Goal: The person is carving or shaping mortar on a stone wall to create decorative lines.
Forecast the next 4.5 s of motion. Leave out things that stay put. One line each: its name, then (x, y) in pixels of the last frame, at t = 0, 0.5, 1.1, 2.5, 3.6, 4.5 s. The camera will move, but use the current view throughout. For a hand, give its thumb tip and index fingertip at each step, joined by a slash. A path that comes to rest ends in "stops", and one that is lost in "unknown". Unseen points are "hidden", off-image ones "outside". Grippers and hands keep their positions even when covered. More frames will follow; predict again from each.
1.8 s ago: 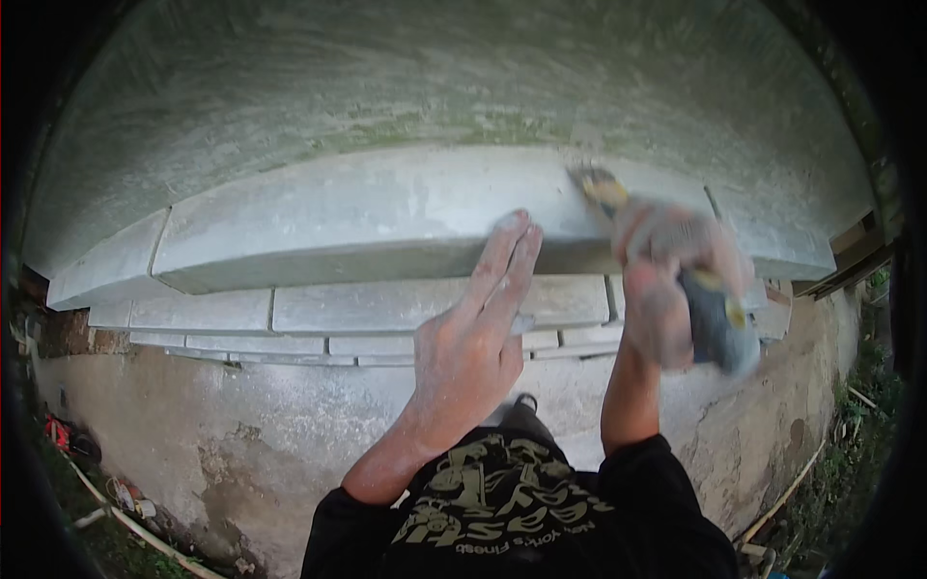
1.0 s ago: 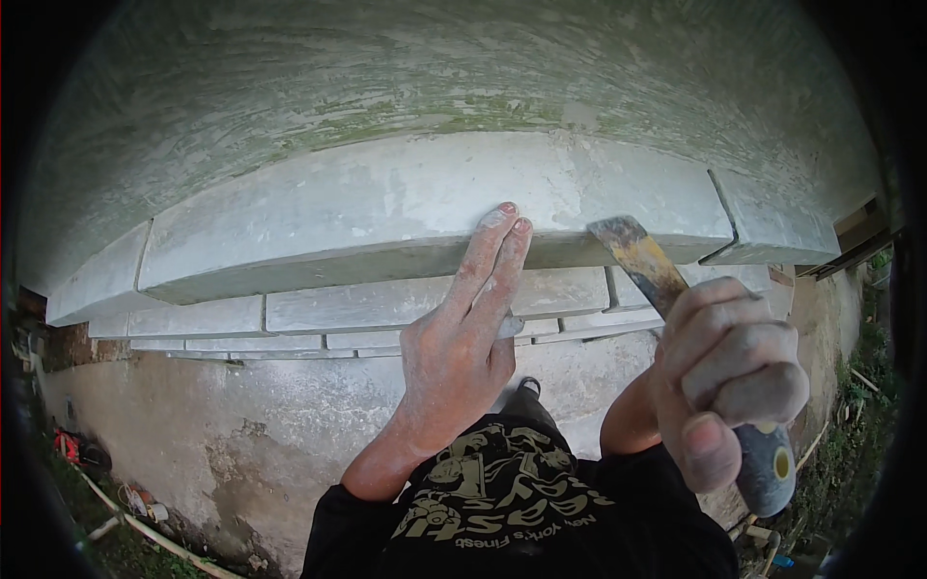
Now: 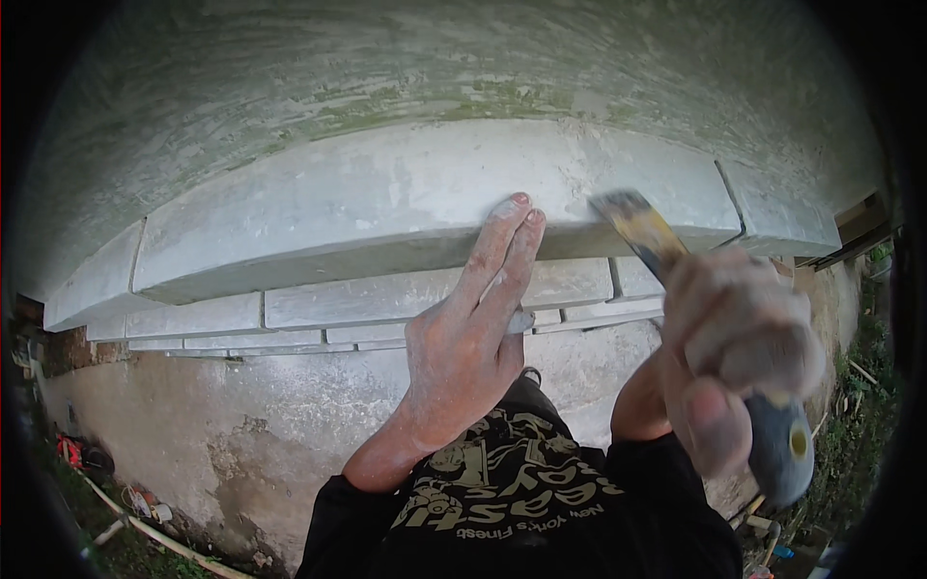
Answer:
putty knife with dark handle: (698, 295) (691, 297) (688, 278) (687, 257) (685, 281) (673, 260)
right hand: (669, 407)/(706, 382) (678, 402)/(711, 383) (693, 362)/(719, 351) (687, 291)/(711, 296) (671, 322)/(703, 323) (663, 312)/(688, 310)

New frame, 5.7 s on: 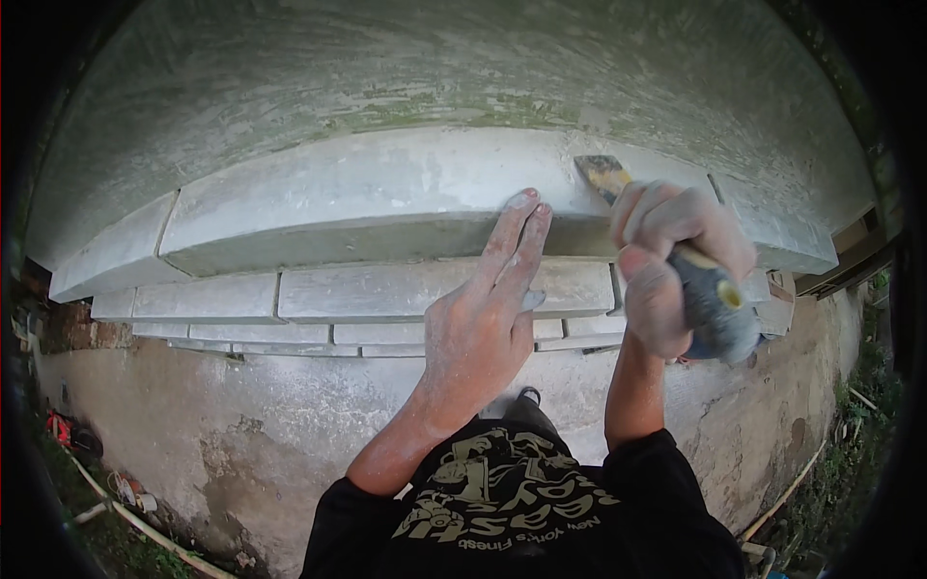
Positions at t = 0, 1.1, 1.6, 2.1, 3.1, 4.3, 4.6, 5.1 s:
putty knife with dark handle: (655, 229) (722, 244) (692, 216) (688, 193) (667, 182) (665, 204) (663, 204) (702, 242)
short white tube: (530, 300) (558, 316) hidden hidden (644, 304) hidden hidden hidden
left hand: (512, 293)/(541, 206) (545, 294)/(571, 219) (603, 298)/(624, 219) (611, 291)/(630, 208) (624, 271)/(624, 206) (626, 271)/(616, 202) (637, 272)/(600, 195) (620, 287)/(616, 211)
right hand: (638, 256)/(666, 259) (772, 279)/(753, 242) (716, 240)/(678, 196) (721, 201)/(680, 178) (713, 196)/(668, 171) (707, 229)/(668, 188) (719, 238)/(687, 192) (761, 342)/(756, 275)

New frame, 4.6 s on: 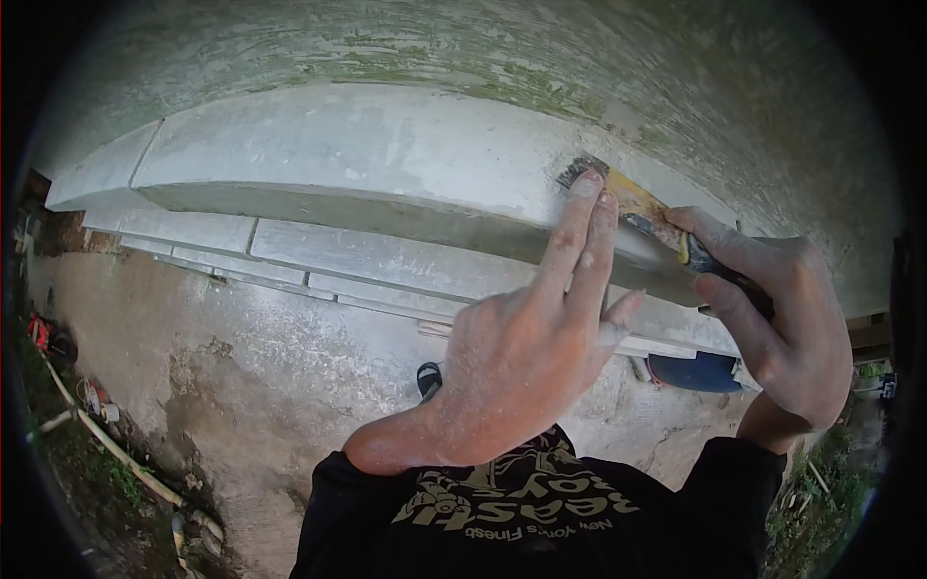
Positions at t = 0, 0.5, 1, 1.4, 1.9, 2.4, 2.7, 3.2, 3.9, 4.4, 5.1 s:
putty knife with dark handle: (678, 243) (709, 310) (653, 299) (642, 299) (732, 340) (698, 427) (636, 402) (653, 408) (646, 422) (648, 432) (646, 439)
short white tube: hidden hidden (567, 333) (565, 336) (396, 221) (314, 159) (445, 122) (454, 104) (493, 112) (529, 121) (580, 246)
left hand: (625, 310)/(606, 211) (599, 322)/(619, 235) (562, 304)/(598, 224) (559, 304)/(598, 208) (488, 215)/(458, 116) (364, 150)/(365, 75) (439, 139)/(448, 96) (451, 122)/(422, 139) (719, 244)/(716, 243) (570, 126)/(510, 167) (615, 189)/(600, 191)
right hand: (729, 304)/(711, 238) (730, 461)/(757, 379) (659, 463)/(679, 395) (611, 453)/(649, 393) (724, 501)/(753, 471) (714, 481)/(721, 469) (648, 406)/(651, 406) (667, 403)/(666, 403) (659, 413)/(658, 412) (661, 424)/(660, 424) (659, 432)/(657, 430)

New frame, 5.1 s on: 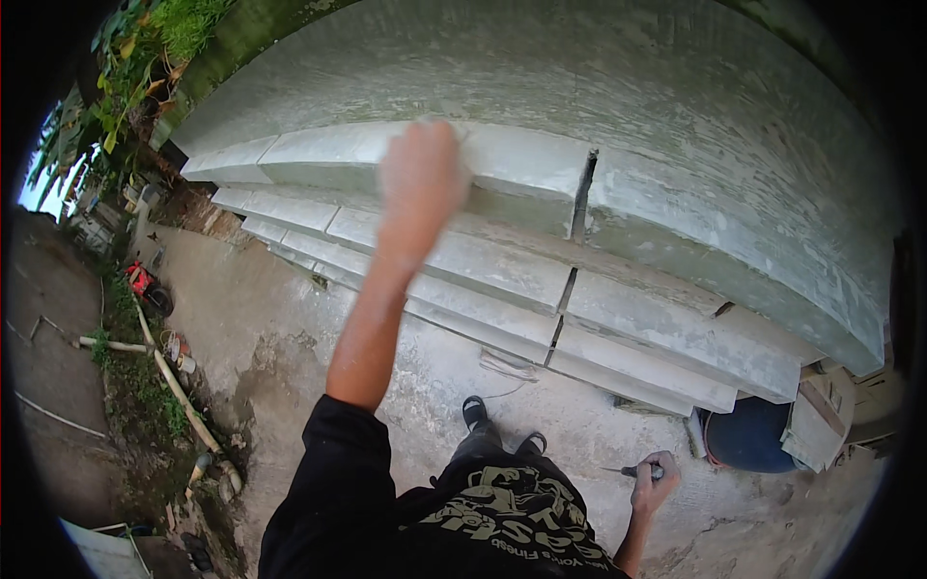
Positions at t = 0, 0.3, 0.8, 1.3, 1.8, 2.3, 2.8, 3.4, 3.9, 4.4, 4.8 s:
putty knife with dark handle: (630, 470) (619, 457) (619, 479) hidden hidden hidden (607, 453) (508, 197) (456, 157) (479, 166) (488, 161)
short white tube: (438, 183) (459, 211) (491, 257) (397, 284) (313, 176) hidden hidden (396, 157) (410, 129) (421, 137) (423, 138)
left hand: (458, 147)/(452, 151) (593, 186)/(598, 180) (484, 261)/(487, 256) (393, 283)/(399, 286) (313, 177)/(316, 173) (536, 195)/(546, 177) (483, 150)/(490, 147) (406, 167)/(402, 175) (413, 138)/(407, 143) (418, 146)/(413, 147) (418, 149)/(413, 148)
right hand: (647, 465)/(646, 463) (636, 450)/(635, 449) (630, 476)/(628, 476) (565, 554)/(572, 556) (551, 513)/(549, 518) (549, 509)/(548, 513) (609, 474)/(609, 457) (515, 243)/(528, 184) (456, 177)/(475, 160) (482, 184)/(495, 162) (492, 191)/(507, 174)

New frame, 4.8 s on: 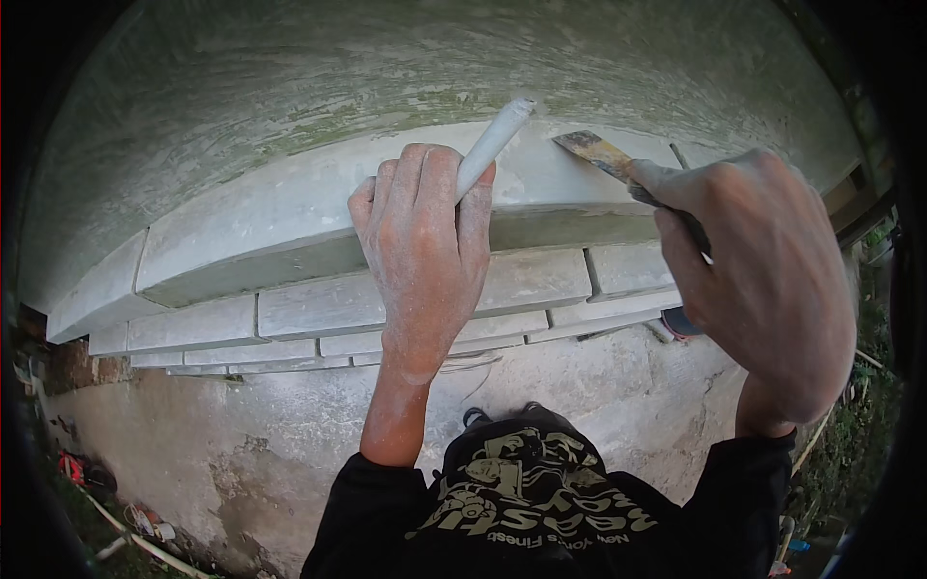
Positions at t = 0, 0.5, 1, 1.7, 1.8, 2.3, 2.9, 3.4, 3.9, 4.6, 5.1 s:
putty knife with dark handle: (640, 185) (646, 196) (604, 174) (654, 218) (642, 197) (643, 192) (633, 193) (618, 177) (610, 209) (593, 193) (564, 211)
short white tube: (482, 152) (482, 157) (481, 162) (481, 163) (481, 162) (478, 166) (479, 167) (468, 170) (471, 170) (466, 167) (462, 170)
left hand: (480, 172)/(463, 170) (482, 177)/(464, 172) (484, 181)/(467, 177) (485, 184)/(467, 176) (483, 185)/(465, 175) (482, 185)/(466, 178) (479, 187)/(466, 177) (471, 190)/(461, 178) (474, 187)/(463, 177) (471, 187)/(461, 181) (464, 187)/(452, 174)
right hand: (688, 231)/(679, 203) (678, 206)/(671, 185) (658, 188)/(644, 179) (695, 222)/(667, 185) (695, 209)/(664, 168) (685, 223)/(678, 184) (677, 201)/(656, 167) (658, 202)/(627, 162) (644, 226)/(616, 184) (638, 245)/(601, 184) (604, 281)/(626, 242)

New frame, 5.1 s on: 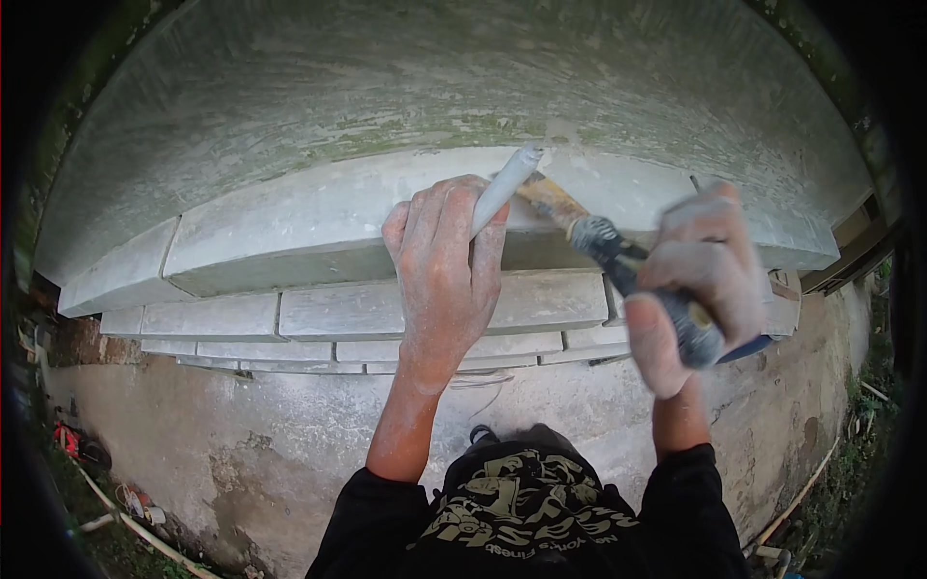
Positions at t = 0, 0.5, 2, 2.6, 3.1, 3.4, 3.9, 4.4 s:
putty knife with dark handle: (594, 236) (622, 238) (605, 216) (604, 217) (610, 223) (673, 191) (666, 234) (640, 234)
short white tube: (498, 191) (497, 198) (508, 193) (508, 190) (506, 188) (502, 193) (491, 222) (616, 313)
left hand: (500, 207)/(488, 194) (497, 206)/(491, 203) (506, 203)/(493, 199) (506, 204)/(494, 198) (500, 202)/(490, 195) (506, 206)/(492, 197) (490, 233)/(483, 218) (592, 317)/(585, 313)
right hand: (626, 300)/(646, 267) (601, 333)/(630, 332) (632, 277)/(646, 293) (601, 290)/(633, 299) (639, 283)/(646, 282) (732, 222)/(713, 188) (693, 261)/(657, 206) (685, 255)/(638, 215)

